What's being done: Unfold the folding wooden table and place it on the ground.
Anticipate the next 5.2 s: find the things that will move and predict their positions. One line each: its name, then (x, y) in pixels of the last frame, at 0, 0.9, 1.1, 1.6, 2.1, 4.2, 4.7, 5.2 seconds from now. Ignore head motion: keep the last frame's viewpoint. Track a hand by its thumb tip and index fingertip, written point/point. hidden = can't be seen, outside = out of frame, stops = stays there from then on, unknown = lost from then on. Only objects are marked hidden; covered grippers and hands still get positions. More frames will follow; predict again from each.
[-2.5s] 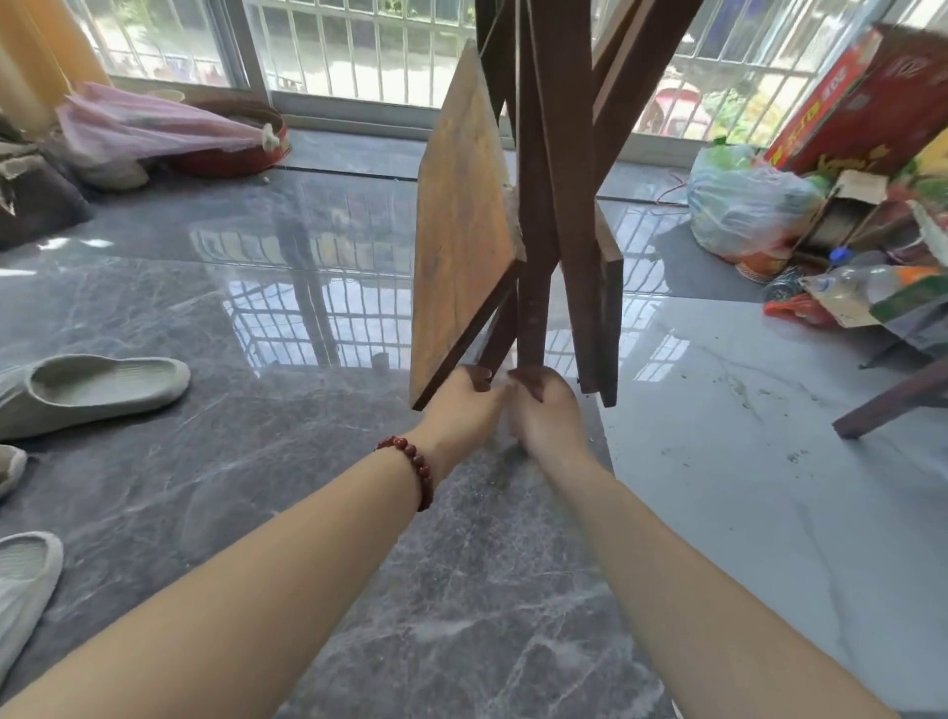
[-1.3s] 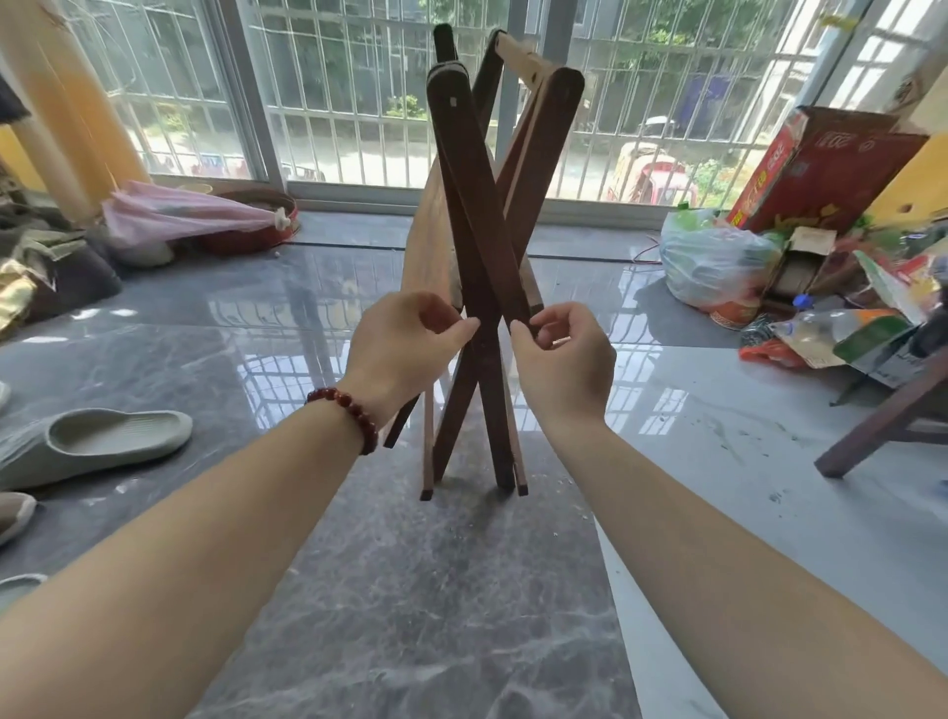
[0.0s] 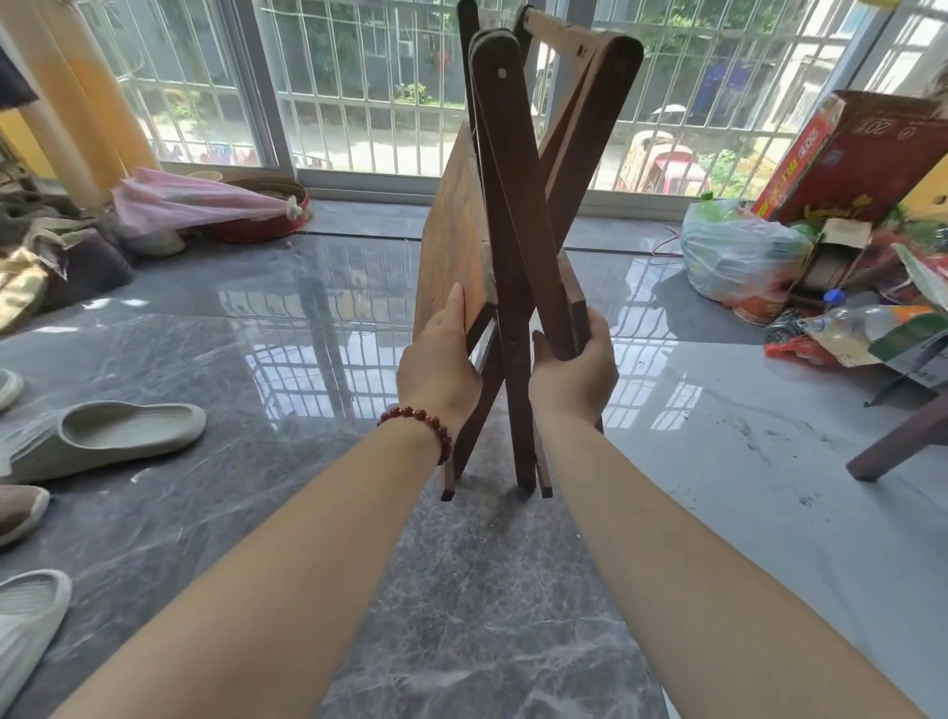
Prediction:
folding wooden table: (511, 252) (513, 275) (512, 278) (512, 279) (509, 269) (539, 263) (534, 259) (528, 254)
left hand: (457, 356)/(458, 280) (483, 390)/(451, 347) (459, 381)/(427, 381) (470, 344)/(488, 335) (469, 321)/(484, 323) (426, 294)/(436, 295) unknown
right hand: (540, 327)/(569, 304) (554, 354)/(610, 355) (575, 369)/(569, 384) (594, 336)/(553, 337) (571, 317)/(546, 311) (690, 213)/(667, 257) unknown

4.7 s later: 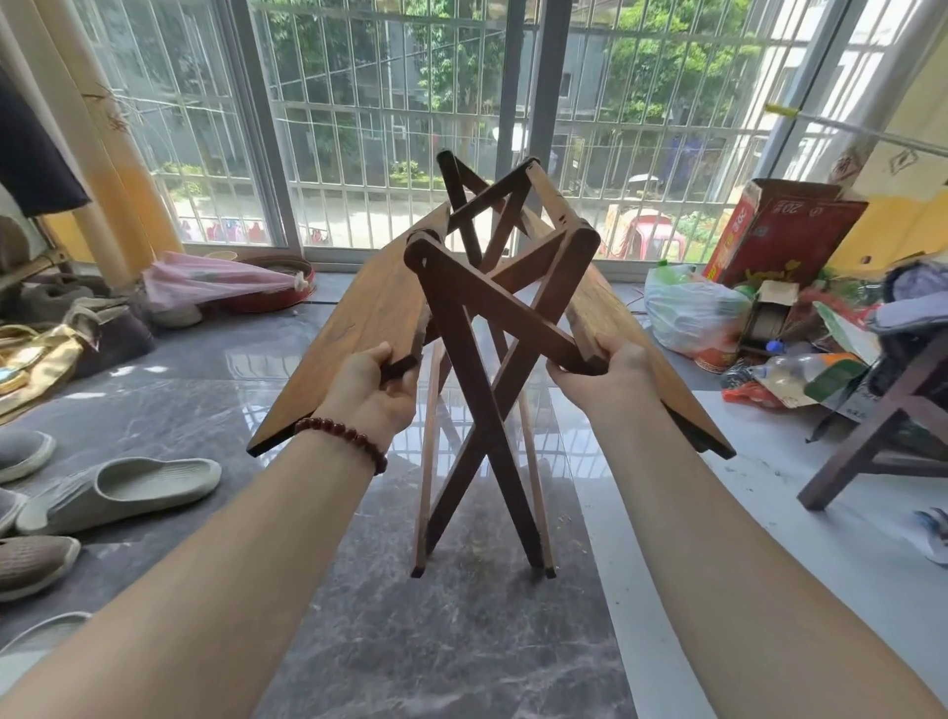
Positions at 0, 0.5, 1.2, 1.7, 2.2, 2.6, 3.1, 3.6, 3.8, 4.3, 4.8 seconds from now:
folding wooden table: (491, 335) (487, 333) (489, 314) (483, 307) (490, 288) (488, 275) (493, 260) (486, 237) (469, 222) (449, 241) (446, 243)

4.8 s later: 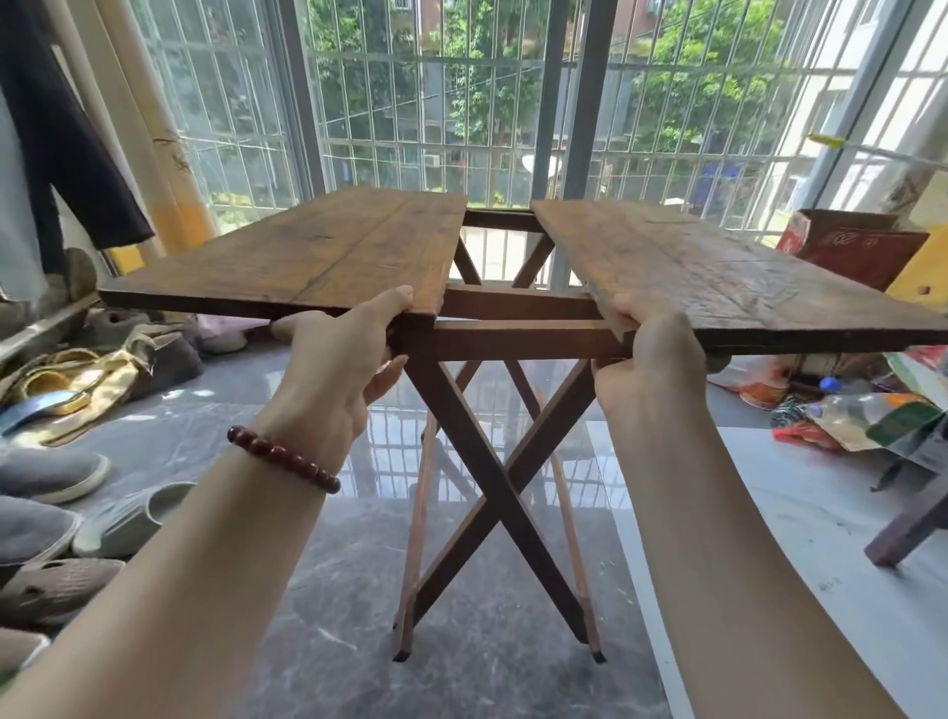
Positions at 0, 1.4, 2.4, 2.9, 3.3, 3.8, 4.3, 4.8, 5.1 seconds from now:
folding wooden table: (508, 297) (488, 318) (493, 324) (483, 349) (484, 352) (504, 356) (518, 342) (523, 348) (528, 356)
left hand: (407, 281)/(358, 306) (425, 341)/(348, 347) (465, 382)/(476, 385) (476, 411)/(480, 415) (479, 421)/(486, 422) (494, 420)/(502, 420) (514, 399)/(520, 398) (481, 414)/(483, 421) (494, 428)/(490, 433)
right hand: (601, 298)/(618, 297) (527, 346)/(563, 357) (562, 359)/(565, 364) (542, 403)/(539, 400) (547, 413)/(548, 408) (569, 413)/(576, 411) (576, 393)/(572, 392) (554, 409)/(560, 420) (568, 419)/(569, 428)

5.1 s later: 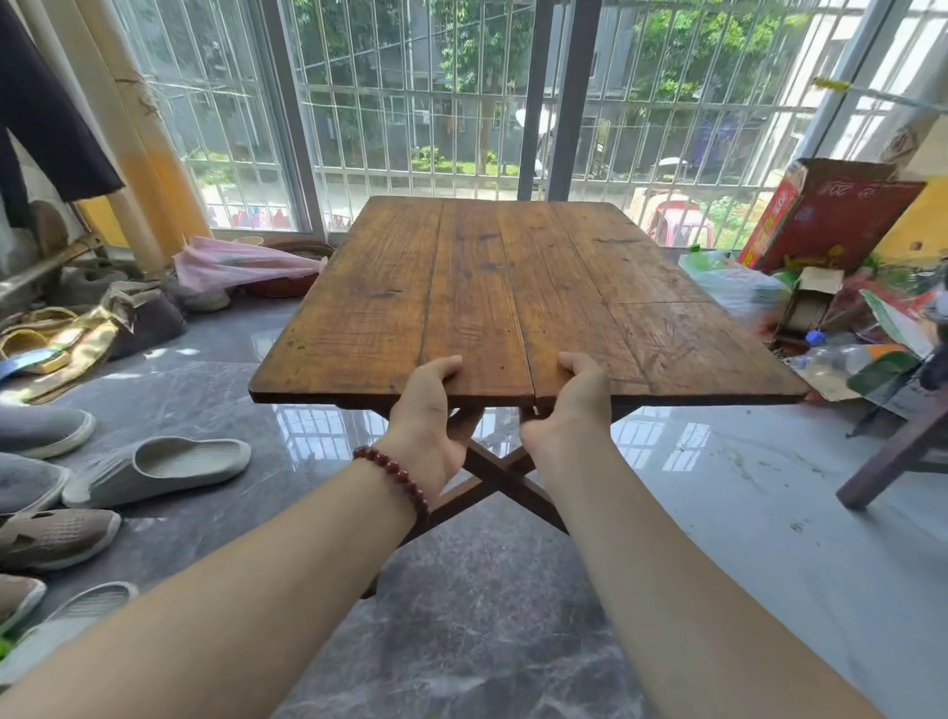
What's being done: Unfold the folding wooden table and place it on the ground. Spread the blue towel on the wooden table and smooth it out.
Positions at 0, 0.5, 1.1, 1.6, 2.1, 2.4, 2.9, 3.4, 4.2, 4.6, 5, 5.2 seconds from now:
left hand: (472, 362)/(469, 368) (447, 352)/(450, 355) (453, 354)/(454, 359) (472, 356)/(472, 363) (479, 358)/(489, 382) (468, 359)/(490, 414) (439, 259)/(465, 279) outside unknown
right hand: (547, 351)/(548, 361) (524, 344)/(531, 354) (532, 351)/(532, 359) (549, 350)/(551, 350) (545, 350)/(541, 363) (533, 359)/(514, 392) (535, 269)/(525, 276) outside unknown

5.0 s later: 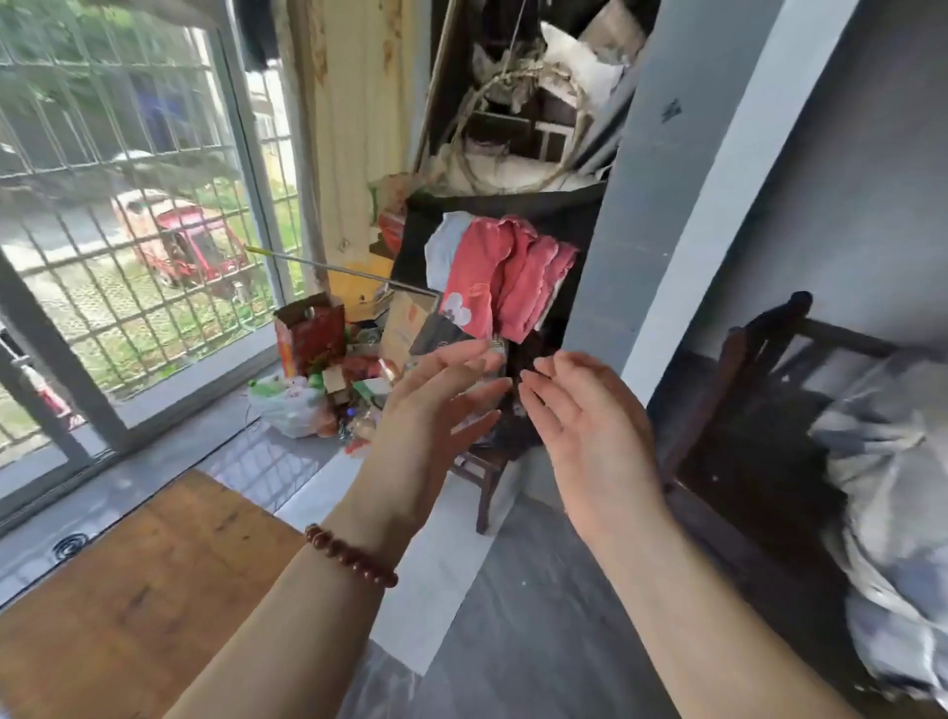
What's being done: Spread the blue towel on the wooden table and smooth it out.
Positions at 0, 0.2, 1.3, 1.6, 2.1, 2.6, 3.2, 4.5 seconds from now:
left hand: (487, 370)/(501, 349) (607, 383)/(623, 361) unknown
right hand: (547, 363)/(551, 361) (684, 392)/(697, 392) unknown

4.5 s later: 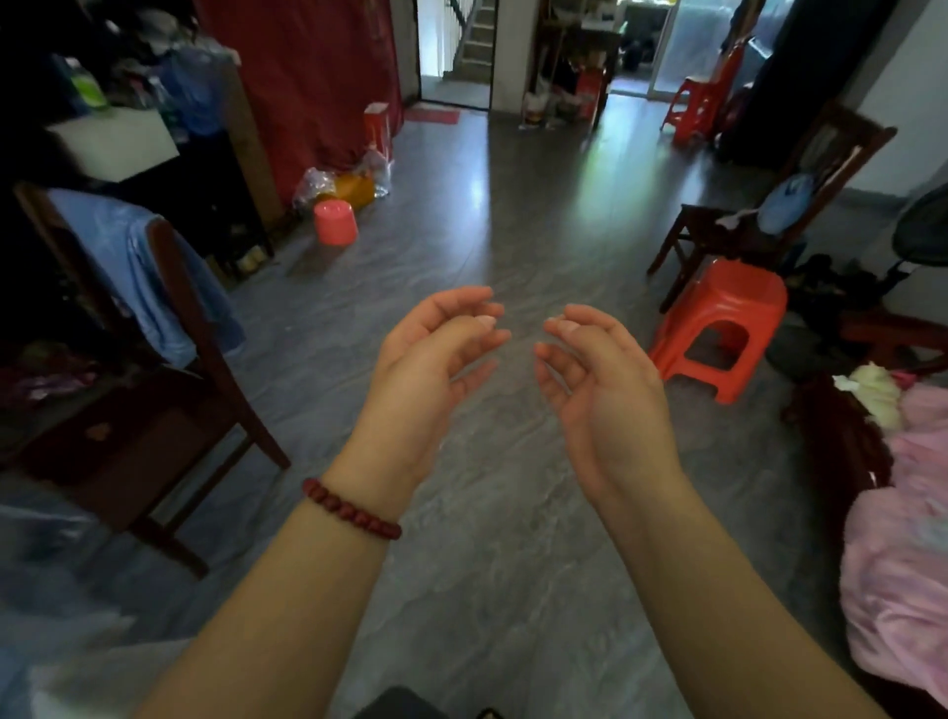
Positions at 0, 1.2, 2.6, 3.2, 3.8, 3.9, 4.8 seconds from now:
left hand: (487, 319)/(499, 290) (241, 86)/(240, 69) (13, 67)/(3, 50) (6, 139)/outside (95, 198)/(83, 211) (100, 202)/(93, 216) (89, 198)/(86, 202)
right hand: (552, 326)/(564, 310) (268, 81)/(266, 68) (24, 60)/(15, 47) outside (80, 198)/(76, 204) (88, 206)/(86, 219) (104, 195)/(92, 209)

